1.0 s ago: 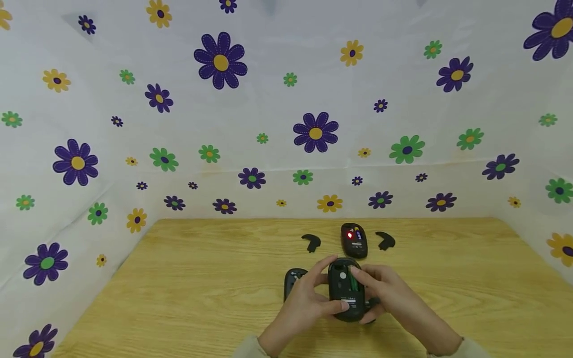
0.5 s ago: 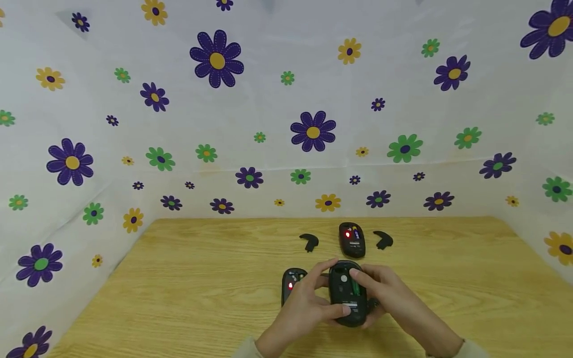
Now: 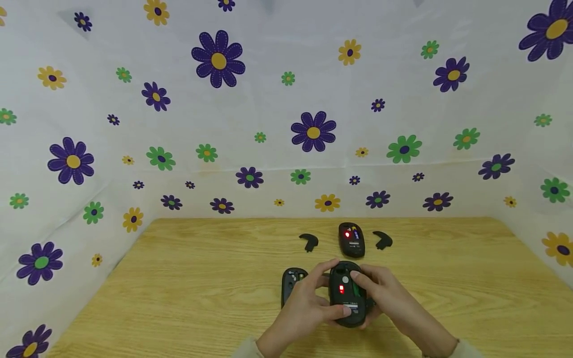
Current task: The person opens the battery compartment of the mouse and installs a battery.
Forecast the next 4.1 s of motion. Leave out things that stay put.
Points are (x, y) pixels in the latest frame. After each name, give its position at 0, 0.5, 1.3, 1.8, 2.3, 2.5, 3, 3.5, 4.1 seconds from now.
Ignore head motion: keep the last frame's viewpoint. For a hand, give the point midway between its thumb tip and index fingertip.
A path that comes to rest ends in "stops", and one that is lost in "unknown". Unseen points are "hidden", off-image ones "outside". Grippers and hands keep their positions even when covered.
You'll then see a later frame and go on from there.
black wireless mouse with green battery: (347, 293) (345, 291) (323, 264) (314, 250) (304, 241) (300, 239) (292, 236) (289, 235) (289, 240)
left hand: (345, 280) (342, 278) (319, 252) (305, 242) (296, 236) (291, 235) (284, 233) stops
right hand: (345, 273) (345, 274) (331, 249) (324, 240) (318, 235) (314, 233) (305, 232) (300, 233) (301, 237)

